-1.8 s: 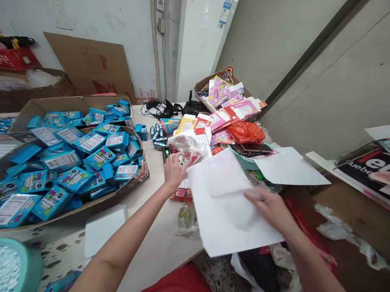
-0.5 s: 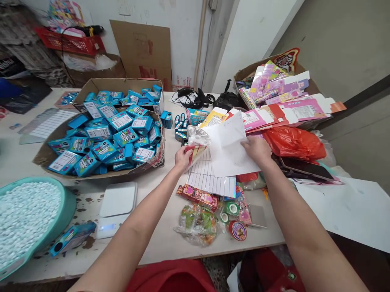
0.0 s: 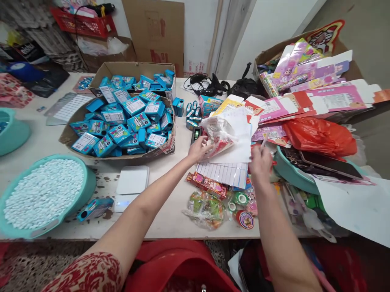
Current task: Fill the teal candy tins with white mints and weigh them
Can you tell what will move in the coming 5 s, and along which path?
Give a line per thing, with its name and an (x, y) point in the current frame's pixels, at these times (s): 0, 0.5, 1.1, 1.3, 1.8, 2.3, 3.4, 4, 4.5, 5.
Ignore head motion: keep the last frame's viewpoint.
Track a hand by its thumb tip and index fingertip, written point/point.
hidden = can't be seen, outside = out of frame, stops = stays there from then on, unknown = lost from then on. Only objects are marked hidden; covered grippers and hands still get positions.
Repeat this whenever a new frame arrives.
clear plastic bag with red packaging: (218, 136) (216, 147) stops
teal candy tin: (95, 208) (95, 208) (95, 208) (95, 208) (122, 216) (103, 219) (52, 195) (51, 190) (49, 187) (43, 187)
left hand: (210, 147)/(207, 140) (185, 194)/(186, 195) (168, 193)/(170, 187) (115, 212)/(113, 203) (103, 223)/(107, 205) (59, 191)/(55, 184) unknown

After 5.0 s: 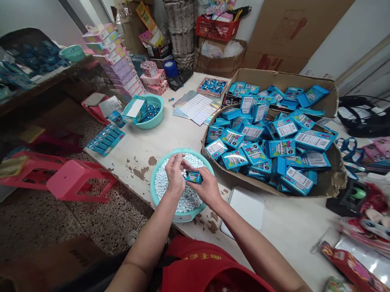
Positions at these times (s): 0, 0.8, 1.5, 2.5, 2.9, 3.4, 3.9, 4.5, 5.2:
teal candy tin: (193, 178) (207, 188) (192, 188) (190, 180) stops
left hand: (181, 153)/(184, 156) (186, 171)/(182, 169) (175, 166)/(175, 167) (179, 160)/(178, 163) (179, 157)/(179, 163) (181, 157)/(181, 164) (180, 157)/(178, 162) (185, 157)/(181, 161) (182, 159)/(179, 162)
right hand: (188, 181)/(190, 172) (200, 192)/(204, 182) (187, 193)/(191, 184) (184, 186)/(187, 177) (185, 186)/(188, 178) stops

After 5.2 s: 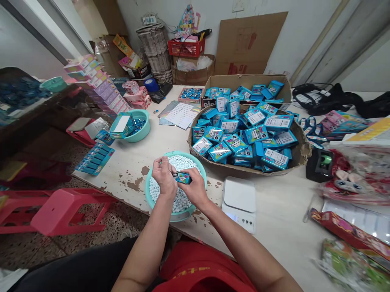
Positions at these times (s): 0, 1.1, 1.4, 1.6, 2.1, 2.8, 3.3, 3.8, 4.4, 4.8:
teal candy tin: (182, 178) (243, 190) stops
left hand: (167, 154)/(166, 159) (177, 181)/(176, 178) (182, 196)/(175, 186) (183, 196)/(175, 185) (184, 195)/(174, 184) (172, 182)/(170, 180) (174, 179)/(173, 179) (236, 184)/(241, 185) (235, 183)/(244, 184) (237, 182)/(245, 183)
right hand: (179, 180)/(179, 172) (264, 201)/(270, 196) (271, 229)/(277, 223) (267, 228)/(273, 222) (265, 228)/(272, 221) (265, 228)/(272, 222) (270, 230)/(275, 224) (275, 224)/(278, 218) (284, 219)/(285, 215) (284, 213)/(285, 209)

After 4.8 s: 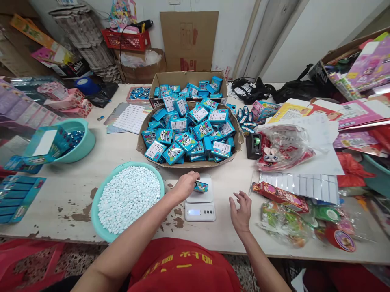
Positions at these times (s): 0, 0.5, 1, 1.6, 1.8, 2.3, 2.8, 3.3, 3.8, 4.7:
teal candy tin: (200, 187) (200, 187) (200, 187) (191, 183) (169, 186) (158, 190) (153, 189) (150, 189) (193, 187) (195, 186)
teal candy tin: (203, 130) (203, 130) (203, 130) (203, 130) (203, 130) (203, 130) (203, 130) (203, 130) (203, 130) (198, 136)
left hand: (191, 182)/(198, 181) (175, 177)/(178, 175) (143, 185)/(145, 183) (157, 183)/(163, 182) (134, 177)/(153, 173) (144, 186)/(146, 180) (133, 183)/(134, 179) (142, 188)/(141, 186) (133, 185)/(134, 182) (150, 188)/(153, 185)
right hand: (231, 197)/(233, 193) (235, 192)/(236, 188) (237, 151)/(239, 147) (189, 189)/(192, 182) (169, 191)/(169, 183) (154, 194)/(155, 187) (151, 195)/(154, 186) (152, 193)/(151, 185) (194, 192)/(195, 184) (197, 145)/(203, 136)

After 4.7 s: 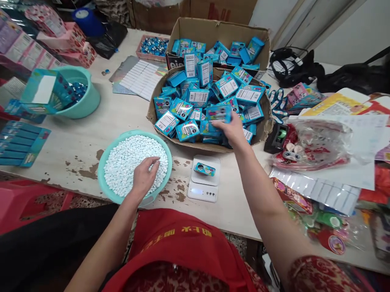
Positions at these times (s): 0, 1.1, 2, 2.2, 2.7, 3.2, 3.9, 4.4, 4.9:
teal candy tin: (205, 170) (103, 115) (107, 125) stops
teal candy tin: (219, 114) (226, 183) (187, 176) (177, 174) (145, 167) (135, 172) (131, 171) (131, 167) (127, 170)
left hand: (158, 162)/(160, 160) (105, 118)/(95, 111) (145, 150)/(142, 147) (146, 156)/(143, 156) (118, 154)/(123, 160) unknown
right hand: (218, 125)/(226, 115) (240, 170)/(225, 163) (197, 154)/(179, 159) (179, 160)/(175, 160) (143, 171)/(147, 162) (135, 176)/(135, 167) (132, 175)/(132, 165) (130, 173)/(131, 163) (127, 173)/(128, 163)

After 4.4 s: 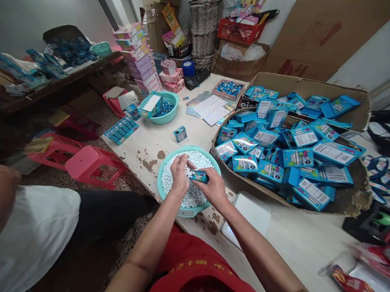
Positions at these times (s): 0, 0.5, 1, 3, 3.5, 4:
teal candy tin: (199, 176) (197, 177) (209, 181) hidden (191, 177) (199, 178)
left hand: (186, 154)/(188, 158) (186, 154)/(189, 158) (187, 165)/(185, 164) unknown
right hand: (194, 180)/(197, 172) (192, 179)/(195, 171) (206, 184)/(210, 177) unknown

